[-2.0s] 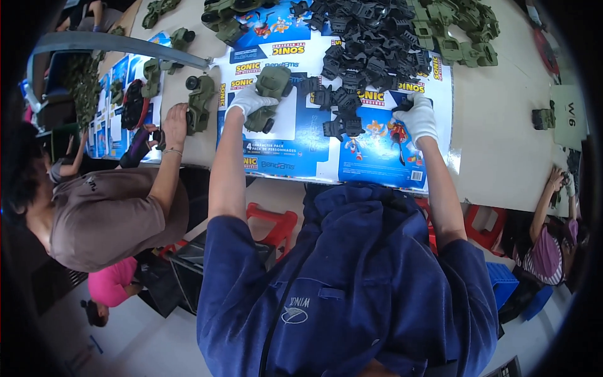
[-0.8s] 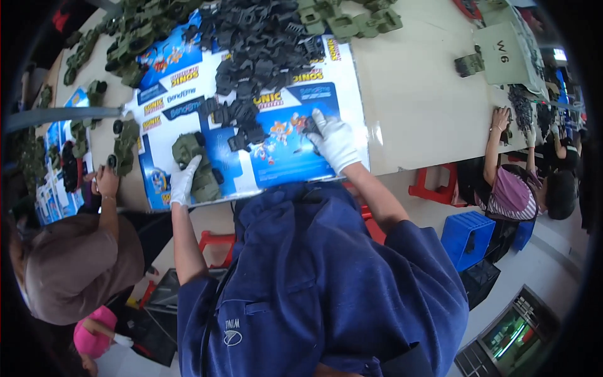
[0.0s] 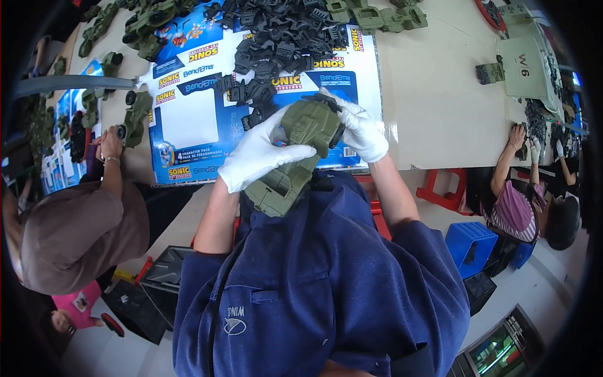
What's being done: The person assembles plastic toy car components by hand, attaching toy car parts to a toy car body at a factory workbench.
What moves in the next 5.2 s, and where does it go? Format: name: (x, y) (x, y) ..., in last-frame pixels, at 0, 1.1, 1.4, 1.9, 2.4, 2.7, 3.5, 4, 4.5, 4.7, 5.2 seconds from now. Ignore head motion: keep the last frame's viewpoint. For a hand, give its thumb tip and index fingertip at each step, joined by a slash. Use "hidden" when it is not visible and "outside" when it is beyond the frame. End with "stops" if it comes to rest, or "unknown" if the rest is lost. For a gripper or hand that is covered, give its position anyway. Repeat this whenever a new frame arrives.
green toy car: (296, 154) (307, 160) (310, 158) (470, 88) stops
green toy car: (137, 116) (137, 116) (137, 116) (139, 108) (215, 139) (237, 145) (279, 151) (281, 153) (289, 156) (294, 162) (292, 155)
black plastic bumper part: (326, 102) (310, 102) hidden hidden hidden hidden hidden hidden hidden hidden hidden
black plastic bumper part: hidden hidden hidden hidden (284, 115) (313, 113) (314, 99) (316, 102) (293, 101) (286, 105) hidden
left hand: (312, 151)/(303, 110) (309, 120)/(306, 97) (301, 107)/(301, 103) (154, 119)/(126, 106) (230, 139)/(217, 127) (251, 146)/(236, 113) (289, 146)/(287, 115) (285, 146)/(288, 120) (274, 128)/(278, 89) (275, 121)/(276, 96) (266, 102)/(275, 96)
right hand: (342, 111)/(319, 94) (302, 156)/(319, 93) (303, 132)/(315, 100) (378, 100)/(387, 93) (286, 105)/(293, 106) (321, 113)/(332, 102) (329, 106)/(308, 89) (334, 111)/(312, 94) (295, 152)/(292, 90) (287, 154)/(293, 87) (282, 120)/(289, 95)

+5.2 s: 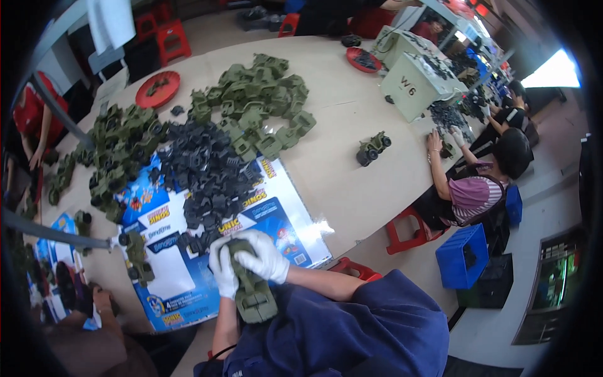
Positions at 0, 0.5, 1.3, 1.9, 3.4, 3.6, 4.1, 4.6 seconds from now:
green toy car: (251, 281) (340, 136) (368, 116) stops
green toy car: (136, 256) (135, 251) (173, 279) (231, 271) (258, 269) (269, 280) (254, 274) (243, 280)
black plastic bumper part: hidden hidden (208, 233) (268, 226) (270, 221) (260, 239) (253, 235) (245, 247)
left hand: (223, 246)/(228, 239) (142, 247)/(120, 248) (182, 278)/(157, 271) (221, 265)/(220, 254) (271, 263)/(258, 240) (247, 274)/(235, 233) (258, 257)/(245, 228) (237, 256)/(238, 236)
right hand: (238, 257)/(237, 236) (332, 197)/(336, 192) (208, 239)/(208, 220) (270, 236)/(269, 210) (276, 263)/(263, 212) (270, 278)/(253, 229) (259, 271)/(256, 220) (246, 272)/(248, 231)

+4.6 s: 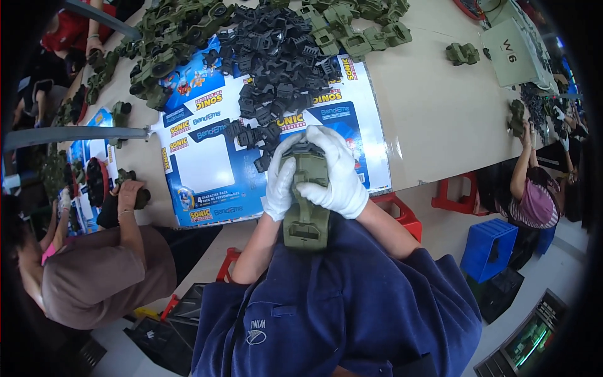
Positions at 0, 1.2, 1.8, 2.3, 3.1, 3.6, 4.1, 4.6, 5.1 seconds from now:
green toy car: (308, 198) (318, 197) (321, 203) (318, 202) (325, 190) (321, 201) (313, 199) (313, 206) (347, 152)
black plastic bumper part: (304, 149) (327, 145) (357, 135) (346, 144) (336, 134) (323, 145) (313, 144) (312, 156) hidden
left hand: (292, 159)/(297, 134) (338, 204)/(292, 143) (331, 211)/(331, 157) (339, 198)/(334, 163) (340, 181)/(316, 138) (332, 189)/(317, 130) (307, 158)/(310, 133) (304, 168)/(307, 148) (295, 139)/(281, 125)
right hand: (300, 180)/(314, 130) (341, 160)/(320, 133) (382, 130)/(349, 119) (366, 148)/(342, 135) (333, 194)/(335, 121) (315, 203)/(327, 130) (312, 175)/(325, 128) (314, 184)/(320, 143) (365, 118)/(365, 113)

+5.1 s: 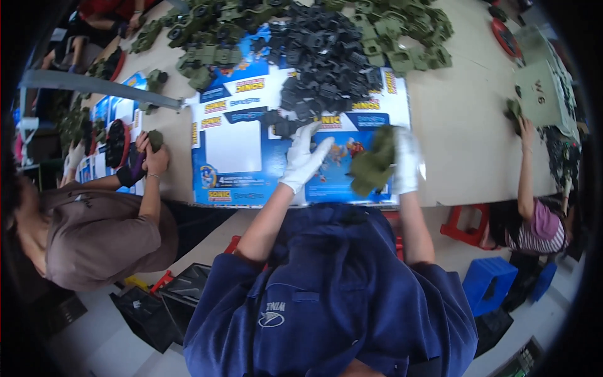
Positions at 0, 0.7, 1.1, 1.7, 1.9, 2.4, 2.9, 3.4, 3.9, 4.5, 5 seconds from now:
green toy car: (375, 162) (464, 93) (464, 93) (464, 93) (464, 93) (464, 93) (464, 93) (464, 93) (464, 93) (464, 93) hidden
green toy car: (196, 74) (196, 75) (249, 131) (274, 145) (270, 144) (333, 189) (338, 194) (340, 197) (355, 196) (372, 199) (360, 206)
black plastic bumper part: hidden hidden (317, 141) (358, 150) (355, 148) (353, 137) (363, 143) (366, 145) (352, 142) (342, 143) (343, 149)
left hand: (330, 141)/(318, 124) (224, 91)/(203, 88) (283, 153)/(256, 142) (273, 162)/(268, 126) (272, 152)/(259, 128) (340, 192)/(335, 169) (346, 194)/(340, 167) (348, 194)/(346, 173) (339, 167)/(337, 134) (320, 162)/(326, 127) (320, 153)/(329, 142)
right hand: (398, 132)/(398, 128) (373, 148)/(372, 141) (315, 130)/(332, 114) (371, 170)/(365, 159) (360, 158)/(362, 138) (367, 145)/(355, 134) (379, 152)/(361, 138) (376, 159)/(362, 140) (349, 188)/(349, 130) (330, 190)/(350, 128) (336, 173)/(350, 139)

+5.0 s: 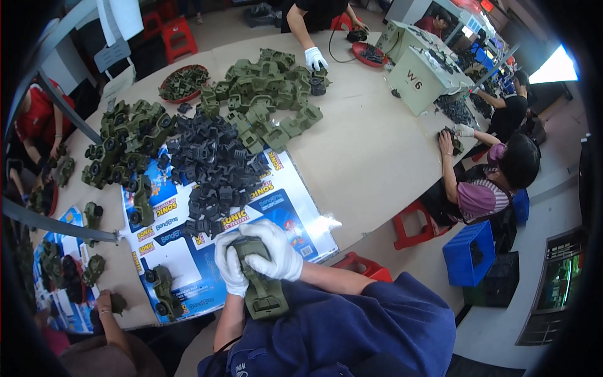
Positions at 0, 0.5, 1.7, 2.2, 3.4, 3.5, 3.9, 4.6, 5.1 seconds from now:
green toy car: (260, 278) (261, 276) (331, 141) (331, 141) hidden hidden hidden hidden hidden
green toy car: (164, 290) (164, 290) (197, 277) (196, 270) (258, 265) (259, 265) (260, 265) (262, 261) (271, 271)
black plastic bumper part: hidden hidden (244, 238) (286, 221) (266, 218) (268, 216) (265, 218) (259, 219) (250, 230)
left hand: (231, 249)/(238, 238) (237, 239)/(246, 236) (207, 274)/(189, 269) (203, 263)/(189, 260) (266, 266)/(252, 238) (268, 266)/(254, 237) (266, 260)/(255, 238) (267, 253)/(252, 234) (251, 245)/(245, 223)
right hand: (249, 260)/(247, 230) (253, 243)/(251, 233) (249, 243)/(240, 220) (279, 220)/(281, 221) (276, 227)/(262, 215) (280, 218)/(265, 215) (281, 217)/(266, 216) (275, 246)/(259, 209) (260, 257)/(254, 215)

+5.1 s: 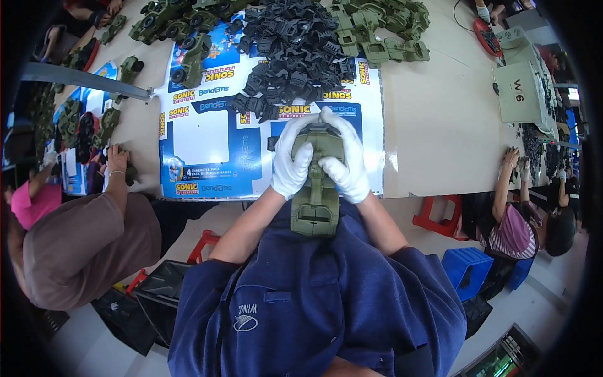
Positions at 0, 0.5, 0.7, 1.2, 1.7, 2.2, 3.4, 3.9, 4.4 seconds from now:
green toy car: (317, 184) (319, 182) (382, 136) (454, 93) stops
green toy car: (192, 59) (192, 59) (192, 59) (198, 87) (236, 147) (223, 133) (306, 179) (308, 188) (323, 174)
black plastic bumper part: (273, 143) (273, 143) (273, 143) (278, 141) (328, 139) (334, 138) (334, 131) (314, 133) hidden
left hand: (316, 146)/(315, 117) (317, 135)/(319, 129) (267, 96)/(255, 86) (199, 110)/(190, 96) (201, 142)/(178, 146) (219, 121)/(195, 128) (319, 173)/(314, 135) (317, 154)/(311, 124) (304, 137)/(300, 132)
right hand: (317, 163)/(329, 113) (327, 150)/(337, 126) (406, 127)/(416, 123) (286, 153)/(290, 129) (323, 149)/(331, 129) (335, 149)/(339, 127) (349, 144)/(334, 119) (310, 186)/(320, 124) (348, 138)/(354, 126)

